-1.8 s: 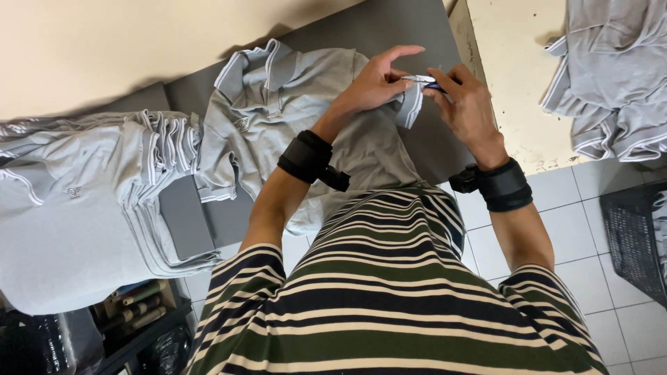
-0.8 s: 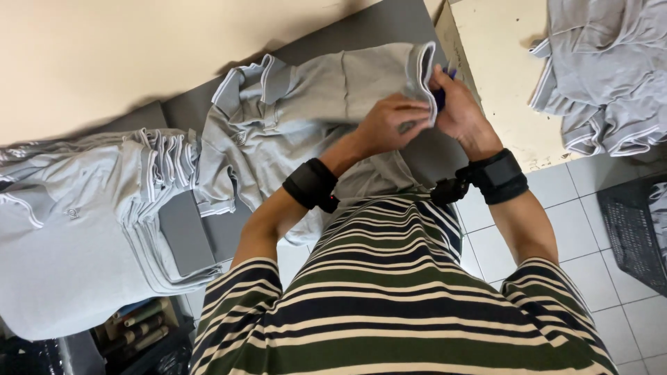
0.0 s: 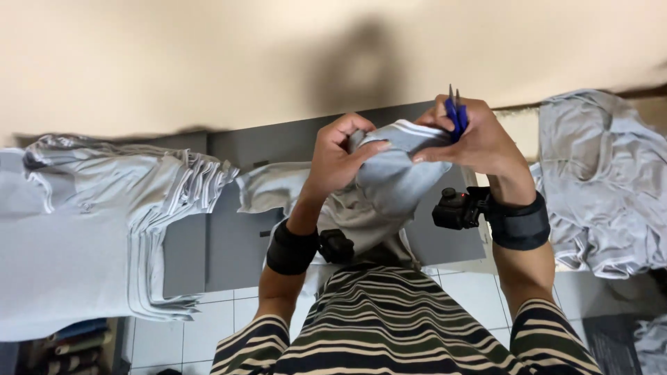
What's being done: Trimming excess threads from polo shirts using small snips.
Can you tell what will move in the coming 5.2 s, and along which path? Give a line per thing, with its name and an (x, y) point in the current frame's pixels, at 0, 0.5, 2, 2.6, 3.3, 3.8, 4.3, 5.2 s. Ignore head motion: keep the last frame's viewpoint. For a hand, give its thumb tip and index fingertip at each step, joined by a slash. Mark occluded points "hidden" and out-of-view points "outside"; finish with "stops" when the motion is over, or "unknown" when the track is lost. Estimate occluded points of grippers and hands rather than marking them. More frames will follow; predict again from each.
grey polo shirt: (365, 203) (285, 180) (267, 178) (271, 181) (278, 181) (279, 182) (283, 179) (287, 184)
blue thread snips: (455, 112) (393, 114) (308, 134) (311, 136) (314, 134) (318, 136) (340, 131) (334, 137)
left hand: (386, 151)/(379, 138) (249, 129)/(209, 107) (277, 134)/(275, 103) (285, 140)/(278, 94) (292, 140)/(281, 90) (294, 138)/(281, 85) (299, 136)/(290, 90) (298, 149)/(273, 144)
right hand: (414, 160)/(446, 135) (348, 114)/(373, 117) (307, 148)/(303, 118) (310, 148)/(307, 117) (313, 144)/(310, 119) (315, 145)/(313, 120) (320, 139)/(322, 124) (330, 153)/(323, 123)

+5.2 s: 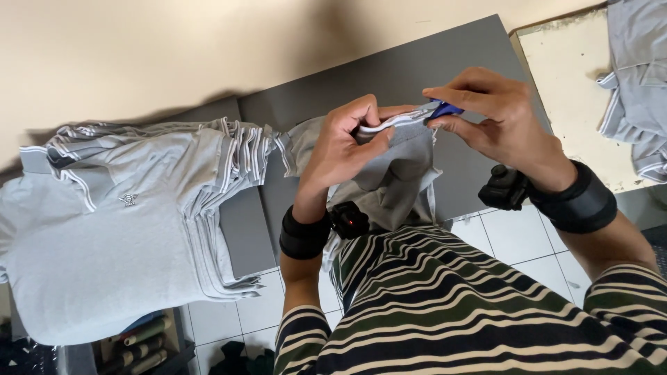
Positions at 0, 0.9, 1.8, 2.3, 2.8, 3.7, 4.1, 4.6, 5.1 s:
blue thread snips: (441, 109) (483, 96) (445, 125) (444, 125) (447, 123) (456, 124) stops
left hand: (392, 131)/(361, 131) (389, 124)/(360, 128) (400, 127)/(371, 133) (401, 131)/(373, 137) (402, 132)/(372, 135) (404, 124)/(374, 130) stops
right hand: (434, 130)/(427, 93) (451, 118)/(452, 91) (429, 146)/(433, 96) (431, 144)/(437, 105) (429, 143)/(441, 108) (435, 140)/(450, 104) (434, 140)/(450, 104) (429, 137)/(450, 102) (436, 139)/(456, 104)

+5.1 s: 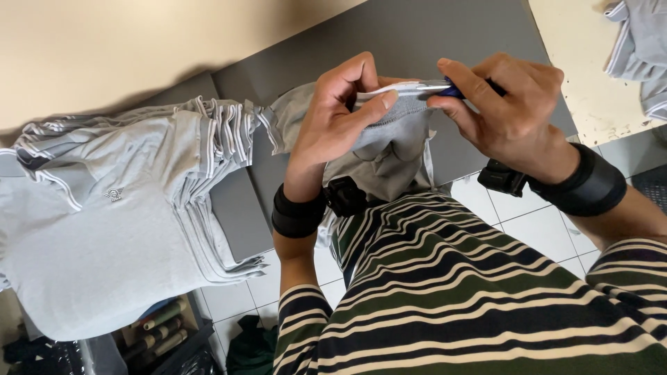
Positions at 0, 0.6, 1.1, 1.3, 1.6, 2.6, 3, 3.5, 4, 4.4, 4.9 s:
grey polo shirt: (373, 156) (377, 156) (376, 158) (377, 156) (375, 158) (376, 157) (377, 157) (383, 160) (403, 152) (387, 159) (392, 161)
blue thread snips: (446, 90) (454, 92) (452, 93) (456, 94) (451, 94) (458, 93) (459, 93) (465, 110) (498, 128) (545, 163) (545, 139)
left hand: (395, 93)/(361, 104) (396, 96)/(363, 104) (397, 97)/(365, 105) (400, 97)/(368, 105) (401, 99)/(370, 107) (406, 102)/(370, 108) (405, 102)/(371, 106) (420, 132)/(410, 118) (421, 118)/(418, 109) (400, 127)/(413, 86) (400, 127)/(405, 92)
right hand: (428, 106)/(447, 63) (433, 108)/(452, 67) (428, 106)/(452, 70) (430, 107)/(452, 71) (430, 108)/(450, 70) (427, 107)/(453, 68) (435, 105)/(456, 67) (433, 111)/(439, 95) (436, 122)/(488, 124) (432, 148)/(493, 147) (473, 129)/(523, 115)

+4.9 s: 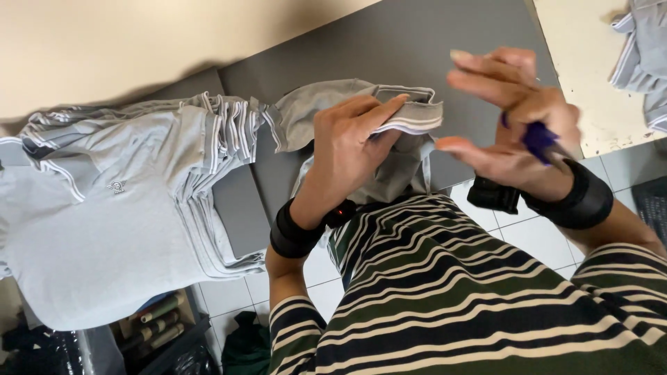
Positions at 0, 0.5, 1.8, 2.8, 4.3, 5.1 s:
grey polo shirt: (391, 161) (394, 161) (399, 161) (395, 162) (375, 126) (385, 158)
blue thread snips: (542, 144) (587, 112) (519, 168) (491, 212) (444, 216) (540, 190)
left hand: (399, 128)/(406, 94) (405, 144)/(413, 126) (420, 150)/(421, 138) (412, 138)/(421, 108) (429, 157)/(444, 135) (411, 147)/(404, 112)
right hand: (472, 132)/(521, 119) (514, 102)/(547, 100) (457, 122)/(492, 139) (444, 159)/(460, 168) (443, 164)/(435, 155) (473, 133)/(514, 157)

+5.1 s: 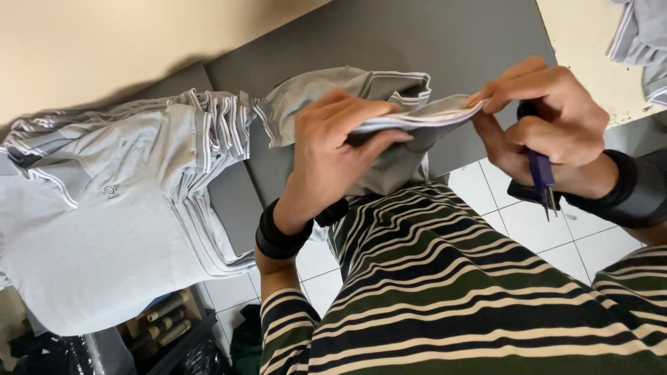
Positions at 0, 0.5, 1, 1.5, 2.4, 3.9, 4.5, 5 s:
grey polo shirt: (380, 151) (384, 149) (382, 152) (383, 154) (392, 166) (410, 173) (403, 171) (411, 159)
blue thread snips: (543, 179) (606, 95) (460, 123) (452, 128) (454, 130) (496, 136) (508, 116) (471, 107)
left hand: (407, 139)/(398, 103) (386, 114)/(375, 95) (388, 128)/(377, 124) (387, 131)/(377, 121) (393, 132)/(382, 125) (415, 144)/(406, 141) (433, 147)/(429, 132) (438, 138)/(392, 91)
right hand: (471, 122)/(515, 146) (509, 95)/(562, 116) (438, 146)/(443, 94) (433, 145)/(436, 98) (440, 139)/(447, 102) (462, 119)/(460, 136) (468, 92)/(473, 126) (444, 91)/(439, 91)

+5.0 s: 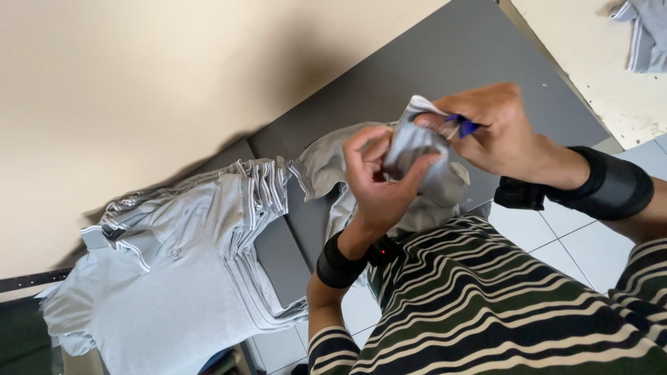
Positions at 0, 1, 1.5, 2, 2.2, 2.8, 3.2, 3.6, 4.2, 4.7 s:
grey polo shirt: (412, 177) (396, 128) (358, 119) (431, 129) (420, 133) (405, 131) (412, 134) (399, 132) (403, 135) (432, 106)
blue thread snips: (461, 125) hidden hidden hidden (500, 66) (414, 134) (420, 119) (406, 120) (418, 115) (506, 102)
left hand: (433, 156)/(384, 121) (263, 85)/(239, 108) (199, 16)/(149, 36) (301, 125)/(289, 126) (314, 147)/(300, 153) (317, 157)/(305, 156) (288, 154)/(289, 151) (300, 145)/(307, 136) (357, 133)/(310, 105) (379, 138)/(378, 129)

